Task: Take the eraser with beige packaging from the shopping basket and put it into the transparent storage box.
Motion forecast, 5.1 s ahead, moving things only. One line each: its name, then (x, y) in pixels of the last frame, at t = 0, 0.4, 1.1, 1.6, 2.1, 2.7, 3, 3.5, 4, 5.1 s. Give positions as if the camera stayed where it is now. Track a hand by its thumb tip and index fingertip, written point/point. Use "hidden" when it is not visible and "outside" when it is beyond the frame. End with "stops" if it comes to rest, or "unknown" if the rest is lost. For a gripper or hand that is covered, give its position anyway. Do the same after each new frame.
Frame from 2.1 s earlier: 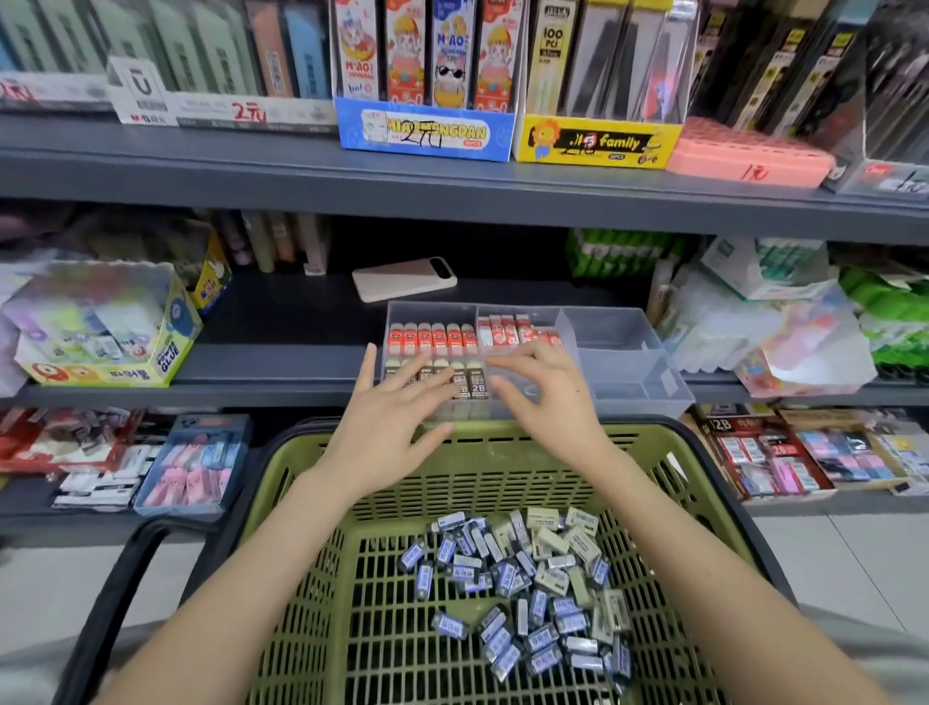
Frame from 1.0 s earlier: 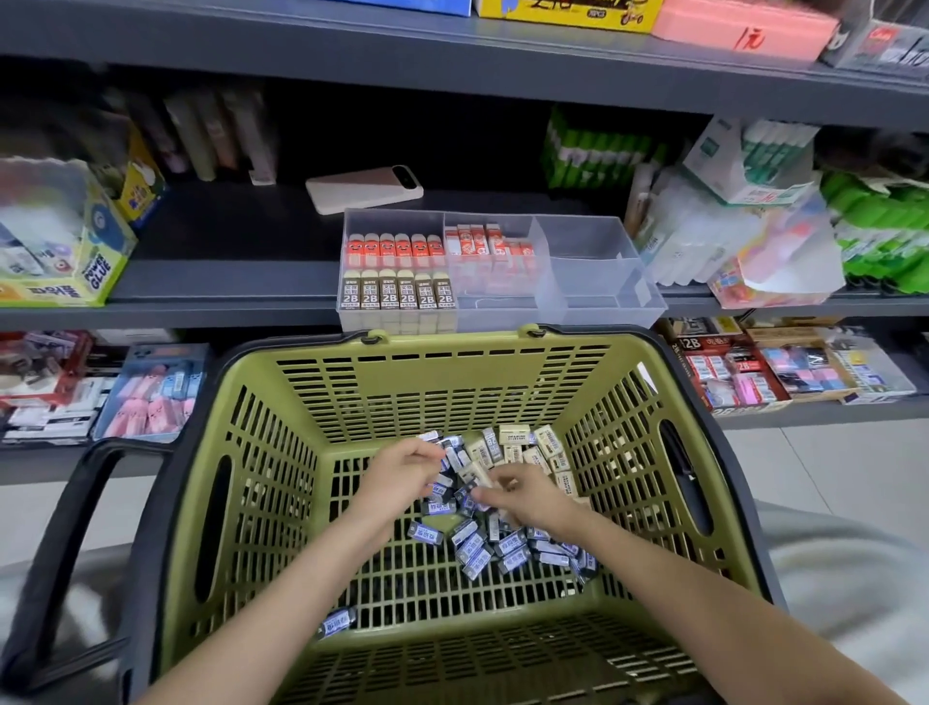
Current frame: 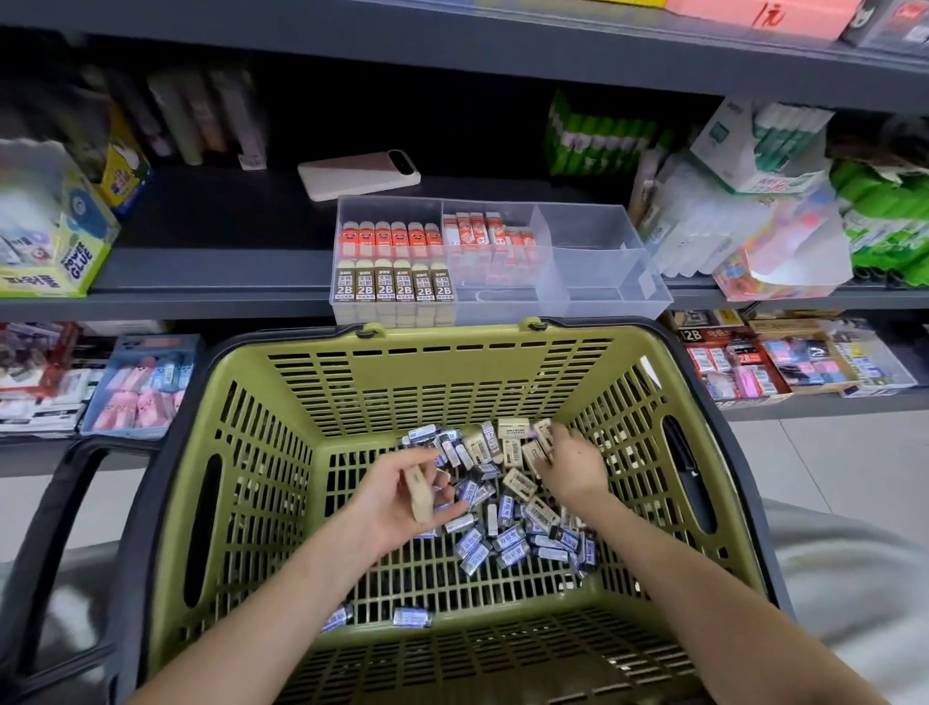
bunch of beige erasers: (420, 493) (408, 482) (401, 488) (412, 474) (413, 448) (421, 382) (455, 299) (484, 256) (500, 253) (497, 263)
beige eraser: hidden hidden hidden hidden hidden (594, 230) (570, 237) (573, 256) (573, 256) hidden
beige eraser: hidden hidden hidden hidden hidden hidden hidden (516, 218) (591, 177) hidden
left hand: (444, 456)/(432, 476) (439, 446)/(426, 464) (432, 452)/(446, 449) (438, 425)/(457, 442) (432, 411)/(454, 420) (446, 347)/(464, 345) (486, 256)/(499, 268) (519, 217)/(526, 236) (547, 205)/(560, 225) (523, 199)/(521, 236)
right hand: (536, 459)/(551, 429) (514, 467)/(538, 418) (517, 462)/(517, 424) (439, 443)/(440, 413) (437, 463)/(436, 428) (614, 222)/(593, 217) (573, 223)/(560, 226) (576, 221)/(557, 229) (607, 172)/(598, 169) (554, 203)/(541, 203)

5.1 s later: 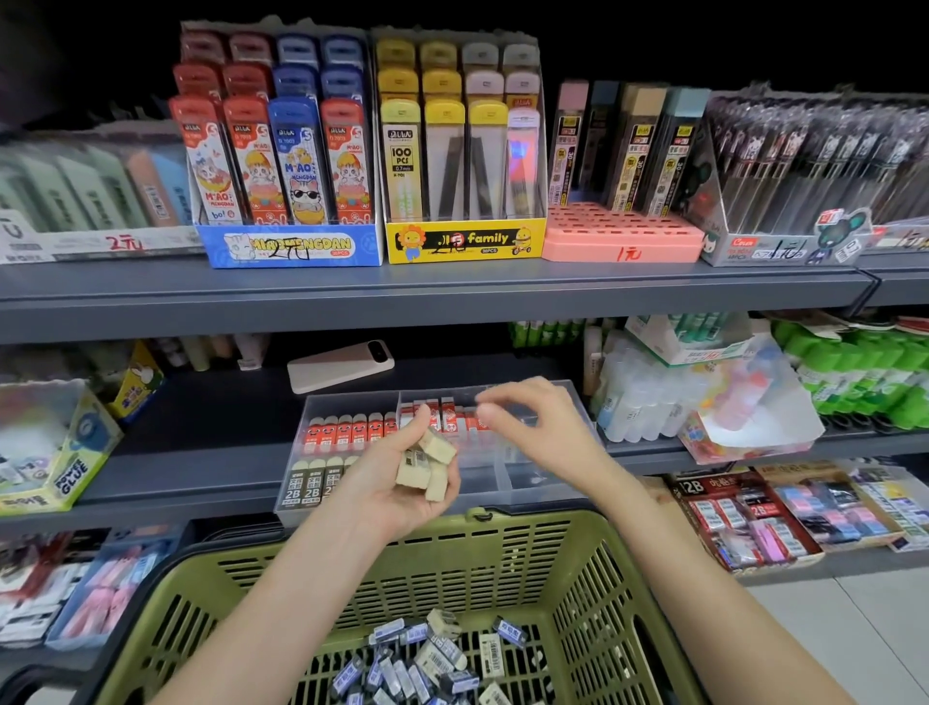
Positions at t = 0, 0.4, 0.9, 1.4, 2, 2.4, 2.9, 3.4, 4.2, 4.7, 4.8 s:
bunch of beige erasers: (425, 465) (429, 477) (421, 474) (407, 469) (404, 473) (417, 467) (434, 450) (479, 422) (506, 438) (520, 446) (520, 446)
beige eraser: (437, 446) (441, 451) (519, 386) (510, 420) hidden hidden hidden hidden hidden hidden hidden
beige eraser: hidden hidden hidden (432, 463) (446, 451) (511, 393) (506, 410) hidden hidden hidden hidden
left hand: (443, 408)/(451, 435) (450, 412)/(458, 438) (437, 423)/(450, 445) (439, 450)/(448, 440) (442, 445)/(464, 445) (427, 442)/(437, 434) (436, 461)/(434, 436) (461, 422)/(472, 430) (459, 525)/(461, 486) (397, 577)/(402, 555) (391, 603)/(396, 585)
right hand: (474, 406)/(471, 401) (446, 448)/(443, 435) (531, 380)/(525, 377) (511, 405)/(502, 406) (456, 452)/(443, 431) (527, 387)/(515, 375) (520, 399)/(503, 395) (492, 421)/(480, 404) (533, 433)/(522, 414) (508, 634)/(502, 614) (500, 651)/(505, 625)

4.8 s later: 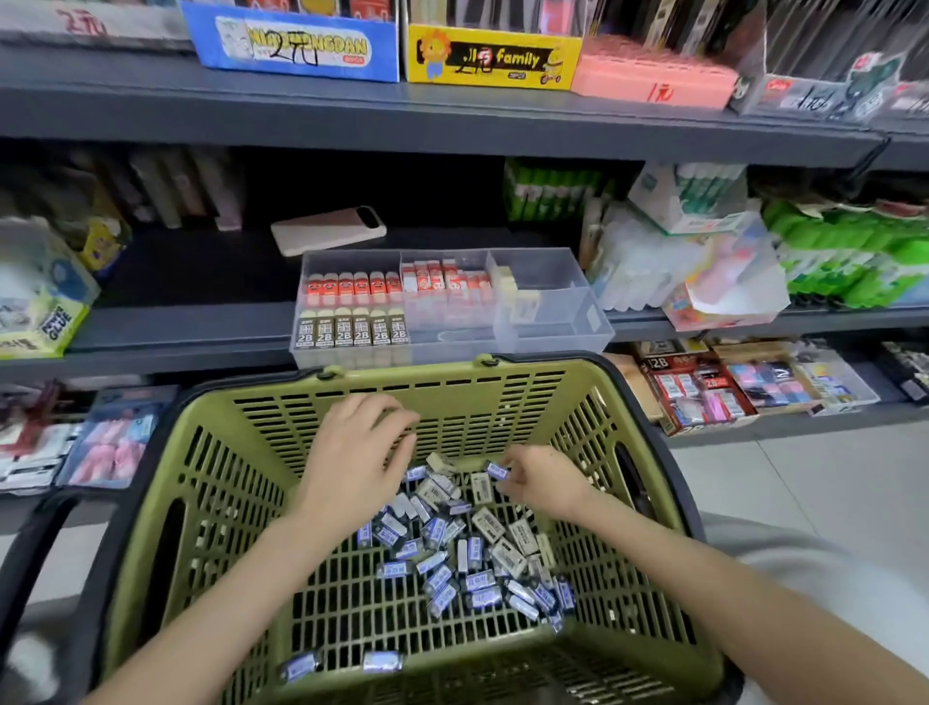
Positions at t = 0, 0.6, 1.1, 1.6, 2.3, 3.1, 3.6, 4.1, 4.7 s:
bunch of beige erasers: hidden (429, 488) (421, 471) (423, 479) (389, 501) (401, 529) (404, 490) (422, 356) (456, 301)
beige eraser: hidden hidden hidden hidden hidden hidden (496, 484) (548, 250) (526, 293)
left hand: (408, 433)/(410, 421) (441, 491)/(420, 477) (431, 473)/(424, 468) (414, 437)/(442, 459) (412, 493)/(423, 471) (435, 503)/(426, 503) (428, 469)/(425, 468) (446, 333)/(448, 330) (481, 257)/(474, 285)
right hand: (496, 480)/(498, 463) (479, 492)/(486, 464) (434, 465)/(464, 455) (420, 492)/(419, 463) (476, 533)/(491, 507) (503, 545)/(499, 520) (488, 492)/(500, 477) (545, 247)/(559, 238) (536, 262)/(532, 275)

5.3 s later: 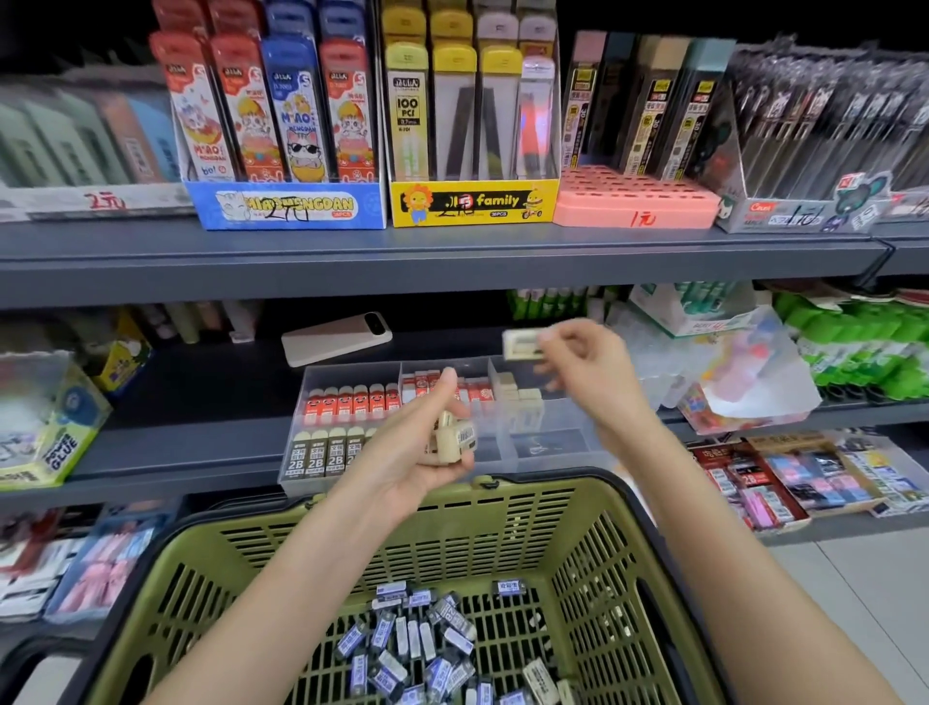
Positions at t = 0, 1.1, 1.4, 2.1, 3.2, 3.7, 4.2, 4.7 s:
bunch of beige erasers: (450, 439) (441, 426) (428, 433) (425, 417) (440, 437) (447, 426) (490, 432) (547, 388)
beige eraser: hidden (457, 413) (539, 361) (524, 378) hidden hidden hidden hidden
beige eraser: hidden hidden hidden hidden (557, 388) (552, 411) hidden hidden
left hand: (462, 379)/(470, 418) (441, 376)/(465, 397) (446, 403)/(450, 404) (442, 418)/(442, 407) (453, 403)/(454, 433) (459, 441)/(454, 416) (494, 450)/(495, 418) (442, 484)/(439, 447)
right hand: (537, 335)/(535, 343) (460, 417)/(452, 405) (533, 370)/(539, 365) (534, 367)/(522, 361) (556, 374)/(553, 371) (551, 383)/(545, 391) (502, 415)/(491, 413) (548, 371)/(544, 377)

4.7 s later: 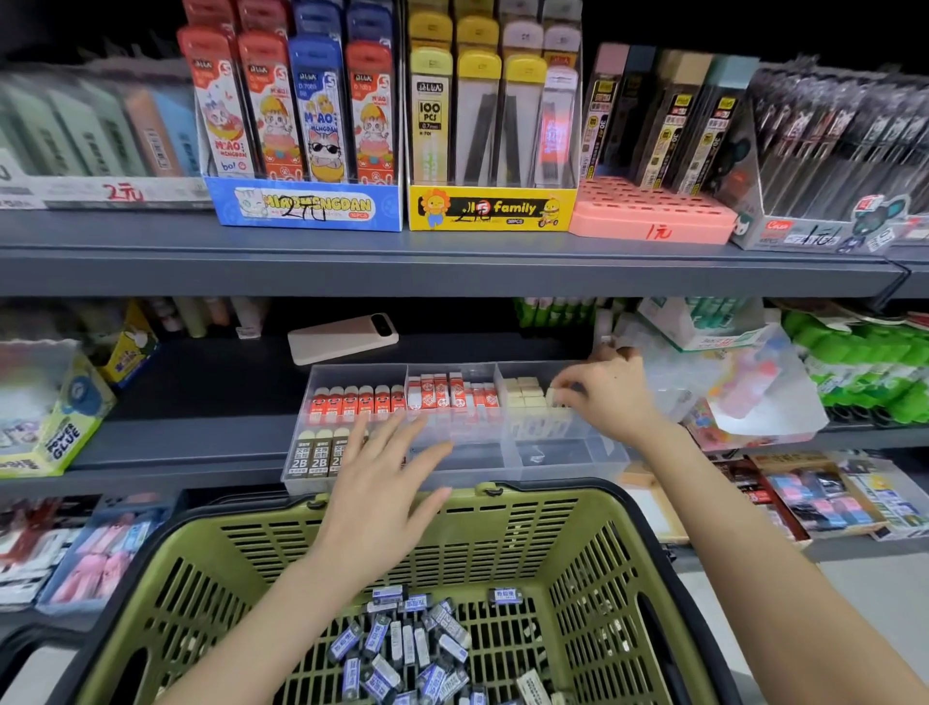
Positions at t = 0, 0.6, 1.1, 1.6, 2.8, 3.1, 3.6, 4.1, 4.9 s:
bunch of beige erasers: hidden hidden hidden (425, 681) (374, 701) (325, 662) (349, 667) (282, 611) (223, 491)
brown 2B eraser: hidden hidden hidden hidden hidden hidden hidden (445, 629) (412, 437)
left hand: (445, 491)/(443, 452) (403, 516)/(409, 501) (381, 642)/(393, 623) (425, 656)/(437, 648) (400, 652)/(412, 678) (358, 618)/(357, 635) (380, 634)/(384, 630) (313, 579)/(326, 549) (249, 481)/(251, 452)
right hand: (555, 380)/(551, 386) (534, 467)/(530, 466) (523, 696)/(532, 650) (418, 678)/(427, 659) outside/(500, 690) outside (396, 633)/(383, 615) (435, 649)/(449, 639) (407, 428)/(428, 413)

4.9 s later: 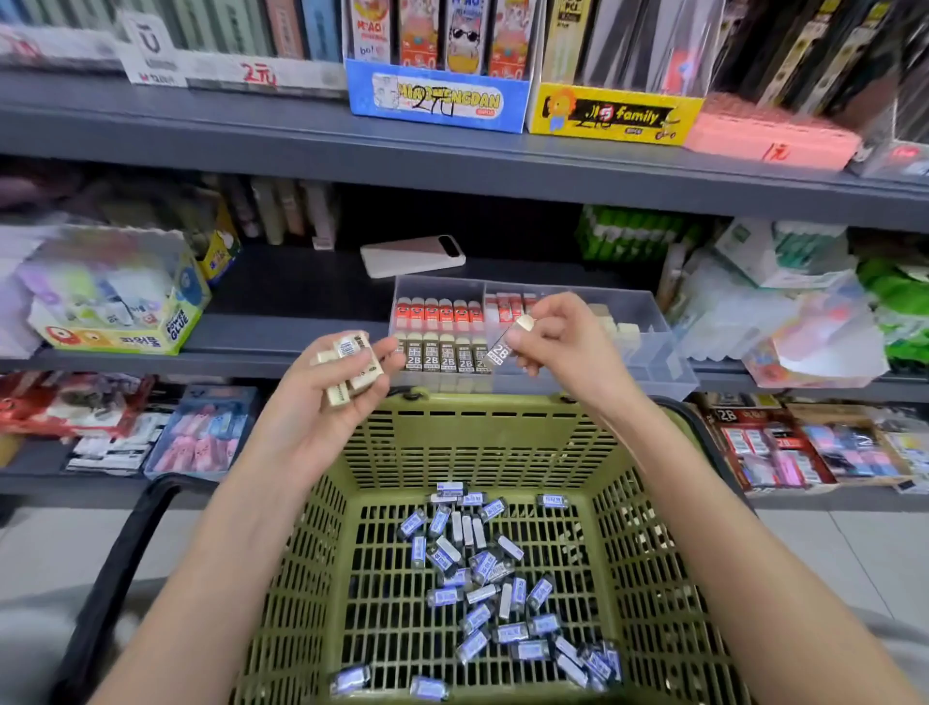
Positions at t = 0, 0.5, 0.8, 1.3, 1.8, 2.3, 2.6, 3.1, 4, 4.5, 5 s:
bunch of beige erasers: (350, 369) (310, 355) (312, 352) (405, 360) (545, 363) (543, 353) (553, 337) (539, 331) (537, 361) (545, 352) (560, 346)
brown 2B eraser: (508, 342) (410, 341) (399, 348) hidden hidden hidden hidden hidden hidden hidden hidden
beige eraser: hidden hidden hidden (430, 339) (657, 289) (622, 326) hidden hidden hidden hidden hidden
beige eraser: hidden hidden hidden hidden hidden hidden (572, 329) (650, 285) (636, 301) (635, 303) (617, 314)
left hand: (375, 361)/(369, 340) (323, 333)/(315, 336) (318, 326)/(321, 327) (431, 318)/(437, 340) (587, 328)/(572, 331) (580, 347)/(565, 329) (596, 334)/(566, 326) (592, 319)/(574, 325) (550, 363)/(566, 332) (557, 351)/(557, 337) (574, 344)/(559, 336)
right hand: (505, 333)/(524, 320) (408, 326)/(413, 321) (400, 330)/(400, 333) (422, 340)/(423, 337) (656, 297)/(665, 283) (630, 307)/(610, 312) (634, 293)/(617, 297) (661, 276)/(659, 272) (651, 283)/(639, 281) (655, 295)/(651, 304) (629, 308)/(613, 304)

